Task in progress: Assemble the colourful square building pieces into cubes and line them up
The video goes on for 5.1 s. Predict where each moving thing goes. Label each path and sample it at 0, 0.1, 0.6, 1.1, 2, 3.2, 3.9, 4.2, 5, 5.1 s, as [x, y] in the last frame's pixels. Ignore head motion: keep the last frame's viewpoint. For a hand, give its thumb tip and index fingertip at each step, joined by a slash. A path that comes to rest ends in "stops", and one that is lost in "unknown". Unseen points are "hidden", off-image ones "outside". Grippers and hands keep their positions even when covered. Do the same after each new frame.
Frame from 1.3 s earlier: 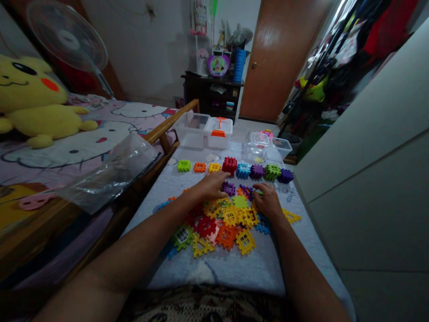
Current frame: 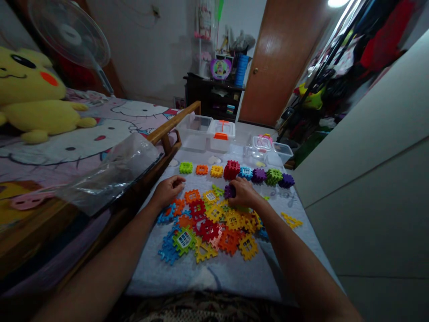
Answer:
purple square piece: [230, 191] [233, 190] [259, 172] stops
yellow square piece: [214, 213] [214, 213] [214, 213] [214, 213] [214, 213] [214, 213] [232, 204] [232, 210] [236, 207] [238, 208]
yellow window piece: [248, 247] [248, 247] [248, 247] [248, 247] [244, 247] [243, 232] stops
lime green piece with white window: [184, 240] [184, 240] [184, 240] [184, 240] [184, 240] [192, 218] hidden hidden hidden hidden
left hand: [185, 185]/[185, 182] [185, 185]/[185, 182] [186, 185]/[185, 183] [185, 185]/[185, 183] [189, 261]/[199, 213] [196, 212]/[198, 198] [228, 226]/[232, 209] [215, 206]/[222, 194] [223, 211]/[228, 202] [228, 215]/[232, 201]
right hand: [229, 200]/[230, 189] [233, 199]/[233, 186] [261, 177]/[260, 166] [259, 179]/[258, 167] [234, 264]/[234, 219] [247, 201]/[244, 195] [234, 214]/[232, 200] [237, 211]/[232, 199] [238, 212]/[240, 202] [239, 214]/[240, 198]

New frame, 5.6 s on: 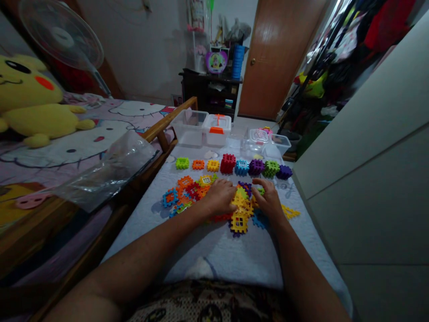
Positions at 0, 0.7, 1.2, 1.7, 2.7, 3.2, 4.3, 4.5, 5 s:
yellow square piece: [239, 203] [240, 205] [238, 204] [212, 163] stops
yellow window piece: [239, 223] [239, 223] [239, 223] [239, 223] [239, 223] [240, 223] [236, 206] [234, 201] [234, 196]
left hand: [237, 208]/[236, 196] [226, 204]/[236, 201] [231, 207]/[234, 199] [210, 171]/[211, 160] [213, 170]/[217, 157] [234, 227]/[238, 212] [231, 196]/[226, 200] [227, 194]/[227, 189] [232, 206]/[235, 189]
right hand: [253, 187]/[251, 182] [254, 187]/[252, 182] [256, 186]/[255, 181] [258, 185]/[257, 182] [262, 185]/[259, 181] [255, 195]/[253, 195] [246, 203]/[245, 193] [244, 209]/[244, 197] [241, 200]/[242, 185]

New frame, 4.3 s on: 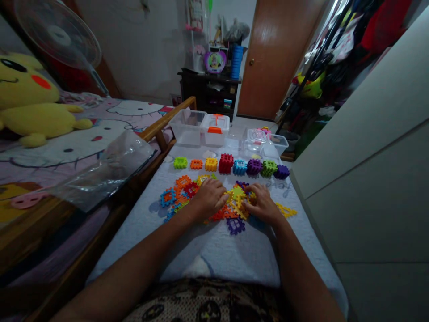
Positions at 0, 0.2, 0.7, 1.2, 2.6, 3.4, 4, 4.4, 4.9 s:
yellow window piece: [234, 205] [232, 200] [232, 196] [239, 197] [224, 195] [211, 160] stops
left hand: [229, 195]/[224, 199] [224, 193]/[225, 188] [230, 205]/[233, 188] [240, 200]/[238, 192] [225, 201]/[222, 192] [211, 169]/[210, 158] [211, 168]/[214, 158] [198, 164]/[197, 153] [185, 171]/[183, 168]
right hand: [243, 202]/[243, 193] [242, 208]/[242, 197] [239, 199]/[239, 185] [253, 190]/[249, 183] [252, 189]/[248, 183] [253, 189]/[249, 184] [253, 190]/[250, 185] [263, 188]/[257, 183] [262, 186]/[257, 188]

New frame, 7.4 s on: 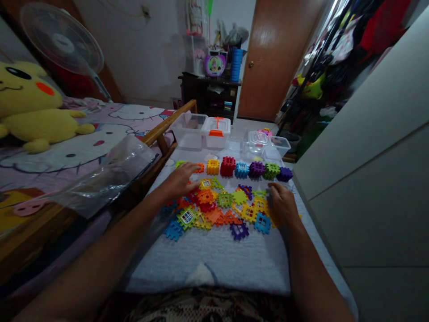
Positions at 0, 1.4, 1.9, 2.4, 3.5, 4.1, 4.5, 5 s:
yellow window piece: [249, 213] [252, 215] [242, 203] [242, 198] [251, 208] [241, 194] stops
left hand: [199, 183]/[202, 171] [248, 223]/[255, 213] [238, 206]/[244, 194] [236, 202]/[242, 193] [250, 220]/[255, 205] [239, 199]/[246, 188] [240, 202]/[245, 193] [241, 203]/[246, 194]
right hand: [271, 187]/[266, 185] [268, 201]/[265, 197] [251, 194]/[247, 193] [246, 200]/[245, 189] [260, 189]/[258, 181] stops

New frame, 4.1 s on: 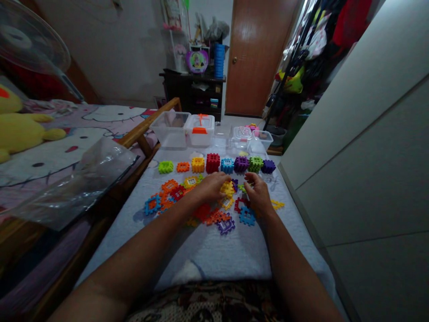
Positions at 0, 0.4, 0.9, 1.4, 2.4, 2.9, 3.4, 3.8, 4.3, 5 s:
yellow window piece: [227, 189] [229, 191] [229, 191] [199, 164] [199, 159] stops
left hand: [225, 194]/[231, 183] [226, 196]/[232, 187] [228, 198]/[232, 189] [199, 174]/[203, 163] [197, 166]/[202, 156] [200, 190]/[206, 181] [183, 187]/[189, 183] [175, 187]/[179, 183] [176, 188]/[178, 183] [174, 227]/[180, 215]
right hand: [245, 182]/[244, 175] [245, 182]/[244, 176] [245, 182]/[243, 176] [245, 183]/[243, 177] [246, 183]/[244, 177] [236, 194]/[227, 183] [233, 199]/[223, 185] [232, 198]/[226, 183] [230, 193]/[231, 183] [229, 195]/[229, 184]

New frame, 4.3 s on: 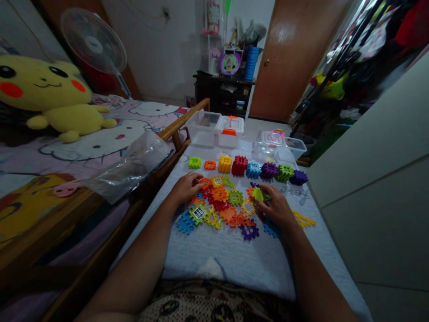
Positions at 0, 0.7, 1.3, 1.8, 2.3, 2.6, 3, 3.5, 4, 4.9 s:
lime green piece with white window: [198, 212] [201, 214] [226, 194] [228, 196] [246, 203] [245, 204] [245, 202] [245, 201] [202, 171] [195, 160]
solid lime green square piece: [257, 194] [255, 196] [246, 199] [244, 200] [247, 204] [246, 205] [246, 204] [246, 203] [203, 173] [196, 161]
left hand: [203, 184]/[205, 180] [200, 222]/[206, 211] [227, 195]/[230, 189] [226, 203]/[229, 188] [242, 209]/[251, 195] [242, 210]/[245, 197] [242, 209]/[242, 198] [242, 209]/[242, 197] [202, 179]/[202, 168] [192, 165]/[195, 157]
right hand: [256, 198]/[257, 188] [254, 200]/[255, 189] [248, 206]/[246, 191] [248, 208]/[244, 192] [265, 194]/[265, 182] [264, 195]/[261, 183] [264, 195]/[261, 183] [264, 196]/[261, 183] [265, 196]/[262, 184] [265, 197]/[263, 186]

